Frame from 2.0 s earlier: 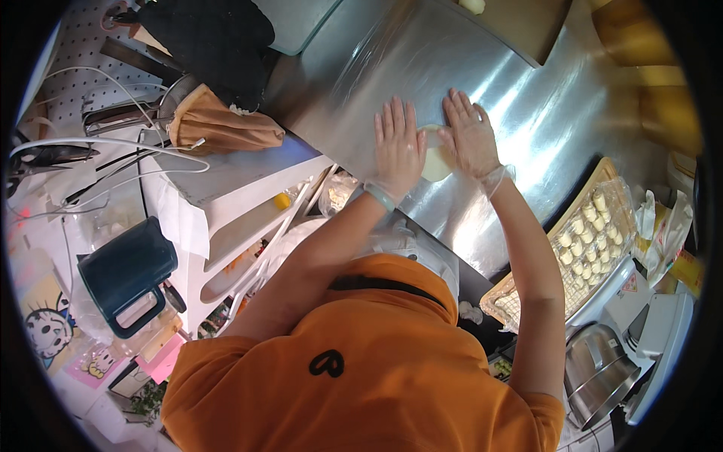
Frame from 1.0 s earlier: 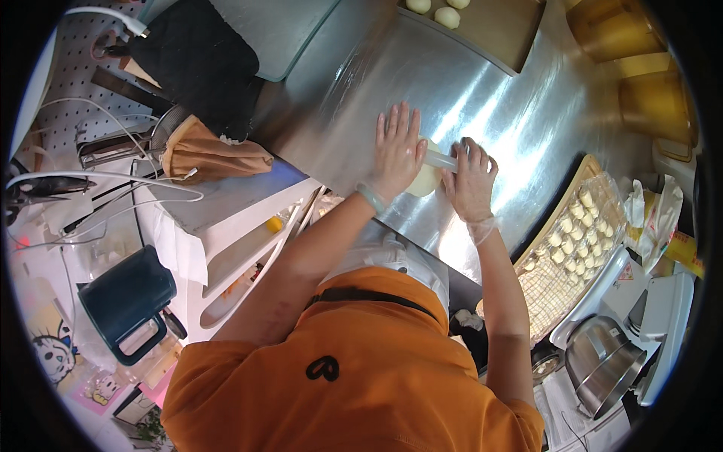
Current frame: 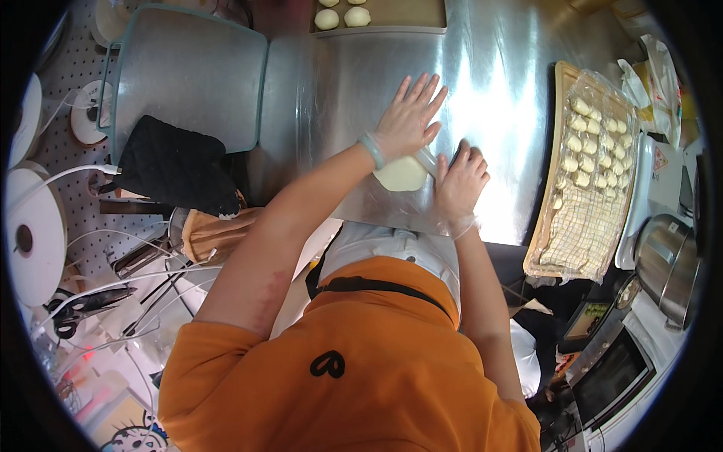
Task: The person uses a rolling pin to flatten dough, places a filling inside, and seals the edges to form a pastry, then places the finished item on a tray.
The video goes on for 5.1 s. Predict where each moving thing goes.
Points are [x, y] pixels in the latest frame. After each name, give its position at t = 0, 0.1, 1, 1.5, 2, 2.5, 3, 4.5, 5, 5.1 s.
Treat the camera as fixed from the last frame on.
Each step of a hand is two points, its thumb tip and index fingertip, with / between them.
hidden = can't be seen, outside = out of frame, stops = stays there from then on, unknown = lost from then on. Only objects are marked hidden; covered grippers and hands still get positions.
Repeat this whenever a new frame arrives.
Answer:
white rolling pin: [425, 158] [430, 156] [442, 189] [494, 133] [487, 128] stops
round pale dough wrapper: [401, 168] [402, 166] [405, 172] [404, 161] [405, 161] [404, 166] [404, 168] [379, 206] [383, 219] [408, 191]
left hand: [439, 123]/[444, 88] [447, 113]/[451, 78] [476, 140]/[490, 107] [391, 158]/[383, 123] [403, 169]/[395, 133] [407, 148]/[408, 116] [407, 149]/[413, 141] [369, 206]/[370, 200] [305, 108]/[402, 140] [324, 117]/[414, 145]
right hand: [442, 156]/[467, 141] [452, 146]/[476, 133] [435, 196]/[451, 180] [492, 152]/[510, 135] [425, 150]/[426, 134] [424, 152]/[423, 143] [425, 156]/[425, 147] [389, 206]/[386, 201] [384, 197]/[384, 186] [414, 169]/[414, 146]

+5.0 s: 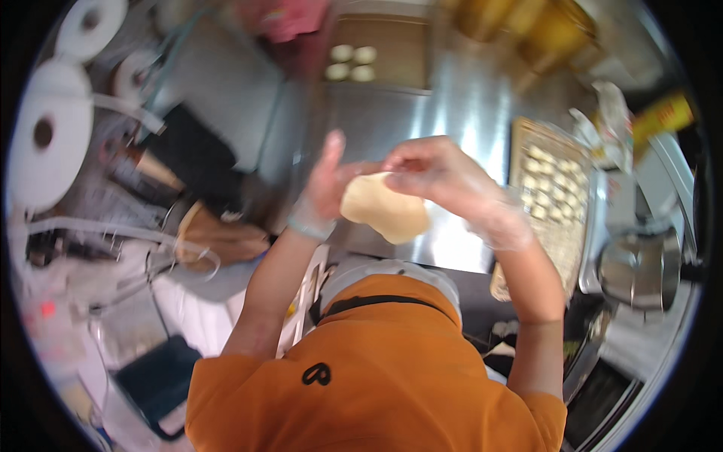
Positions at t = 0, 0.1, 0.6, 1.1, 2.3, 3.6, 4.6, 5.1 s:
round pale dough wrapper: [385, 207] [400, 197] [400, 197] [431, 199] [581, 348] [574, 340] [610, 379] [607, 385]
green filling ball: hidden hidden hidden hidden [584, 375] [570, 357] hidden hidden
left hand: [324, 132]/[396, 163] [334, 145]/[402, 172] [364, 159]/[402, 175] [405, 154]/[436, 171] [602, 318]/[586, 326] [589, 322]/[573, 326] [574, 410]/[617, 379] [590, 395]/[616, 372]
right hand: [391, 183]/[388, 182] [407, 177]/[405, 166] [529, 185]/[533, 177] [513, 254]/[513, 248] [524, 367]/[525, 364] [552, 348]/[551, 352] [589, 384]/[602, 359] [594, 384]/[600, 360]

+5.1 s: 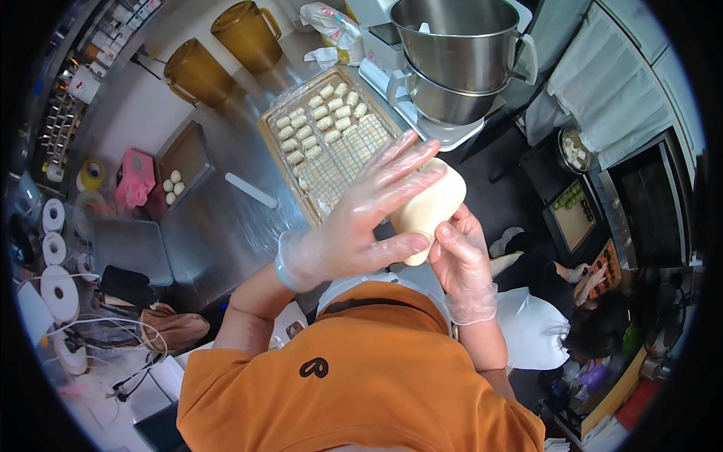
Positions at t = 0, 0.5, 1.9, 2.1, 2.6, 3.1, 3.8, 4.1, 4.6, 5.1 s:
round pale dough wrapper: [430, 205] [432, 233] [403, 229] [402, 238] [399, 227] [386, 244] [381, 209] [372, 212] [374, 203] [370, 212]
left hand: [424, 245]/[439, 173] [443, 257]/[451, 199] [422, 268]/[425, 186] [424, 262]/[432, 207] [421, 266]/[407, 180] [413, 251]/[419, 207] [409, 261]/[386, 143] [409, 264]/[375, 137] [383, 267]/[370, 132] [385, 241]/[406, 201]
right hand: [443, 222]/[428, 189] [458, 204]/[433, 196] [443, 194]/[401, 194] [430, 206]/[396, 200] [428, 200]/[390, 187] [412, 211]/[376, 203] [422, 190]/[373, 191] [396, 219]/[363, 203] [397, 219]/[384, 185] [388, 246]/[382, 209]

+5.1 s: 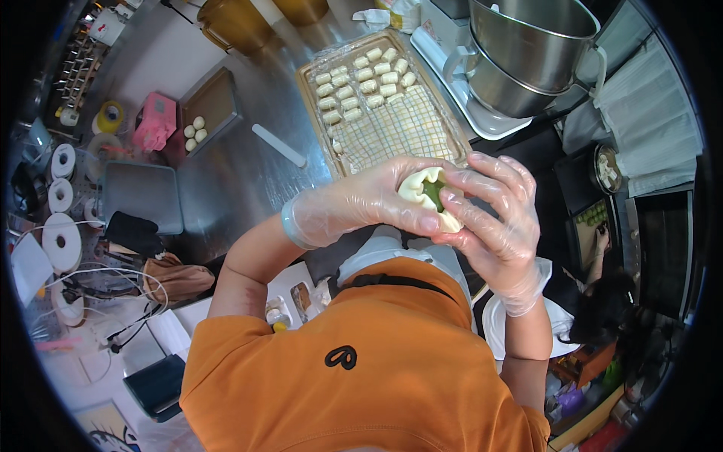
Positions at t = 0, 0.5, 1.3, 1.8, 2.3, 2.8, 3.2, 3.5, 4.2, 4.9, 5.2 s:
round pale dough wrapper: [428, 198] [428, 199] [431, 194] [428, 205] [425, 197] [419, 193] [418, 187] [413, 199] [409, 203] [408, 215] [412, 206]
green filling ball: [433, 194] [432, 196] [433, 195] [429, 202] [421, 199] [415, 196] [420, 182] [415, 192] [410, 197] [408, 212] [412, 204]
left hand: [445, 236]/[467, 192] [449, 249]/[471, 181] [459, 226]/[458, 158] [455, 225]/[454, 139] [452, 189]/[438, 152] [443, 207]/[418, 117] [440, 194]/[411, 127] [434, 207]/[428, 133] [437, 211]/[430, 152] [432, 214]/[428, 170] [432, 215]/[421, 161]
right hand: [439, 237]/[444, 198] [452, 232]/[456, 205] [444, 214]/[462, 163] [424, 214]/[430, 171] [429, 193]/[437, 162] [420, 192]/[428, 161] [408, 190]/[409, 163] [405, 198]/[406, 164] [402, 204]/[403, 179] [399, 219]/[402, 191] [405, 211]/[402, 185]

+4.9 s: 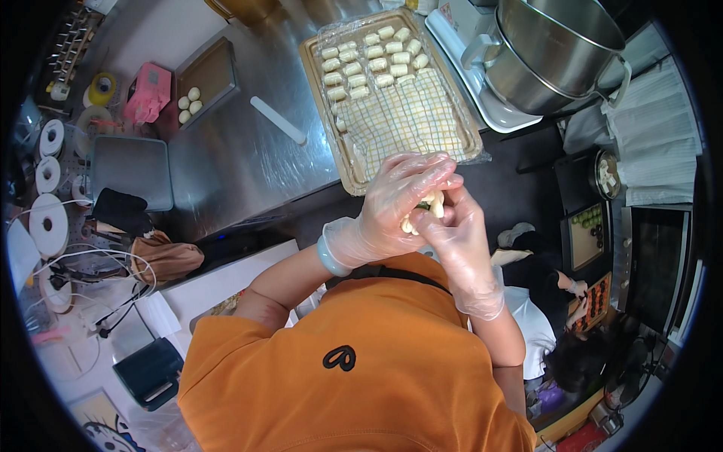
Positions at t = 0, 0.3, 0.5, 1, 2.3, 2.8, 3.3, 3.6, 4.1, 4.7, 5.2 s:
round pale dough wrapper: [424, 209] [428, 199] [424, 211] [433, 192] [427, 198] [420, 209] [427, 197] [420, 207] [424, 195] [425, 198] [422, 209]
left hand: [448, 209]/[454, 163] [447, 209]/[446, 153] [446, 217]/[453, 150] [449, 228]/[439, 137] [443, 196]/[452, 167] [444, 219]/[452, 171] [443, 214]/[443, 155] [444, 212]/[449, 162] [442, 215]/[440, 151] [437, 201]/[442, 149] [441, 209]/[449, 168]
right hand: [414, 212]/[417, 182] [420, 203]/[417, 175] [415, 208]/[414, 179] [426, 198]/[428, 161] [415, 200]/[425, 168] [413, 214]/[418, 177] [419, 208]/[421, 171] [413, 214]/[416, 173] [417, 201]/[417, 173] [417, 200]/[419, 173] [412, 204]/[415, 166]

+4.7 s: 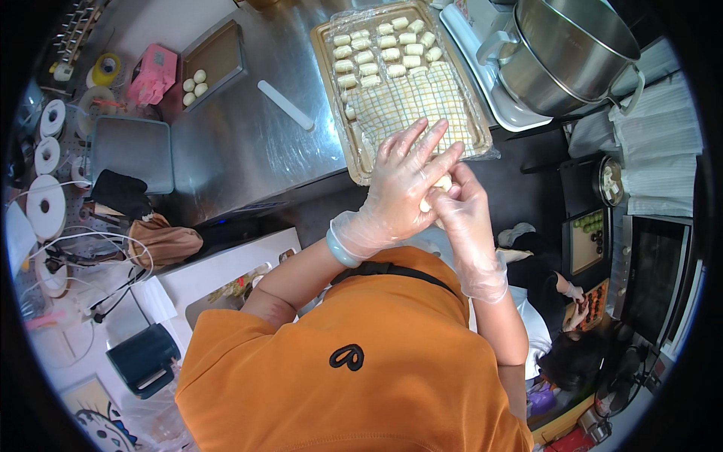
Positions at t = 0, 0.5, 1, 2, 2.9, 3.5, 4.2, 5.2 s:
round pale dough wrapper: [436, 190] [433, 201] [430, 190] [426, 193] [419, 199] [421, 184] [423, 174] [435, 182]
left hand: [448, 194]/[457, 141] [452, 202]/[462, 160] [441, 207]/[446, 144] [441, 202]/[451, 145] [439, 202]/[455, 156] [436, 200]/[438, 126] [440, 182]/[433, 127] [448, 213]/[450, 131]
right hand: [427, 191]/[431, 164] [423, 195]/[427, 157] [427, 193]/[420, 164] [419, 196]/[417, 163] [410, 205]/[415, 167] [415, 192]/[421, 155] [420, 177]/[417, 158] [434, 185]/[425, 166]

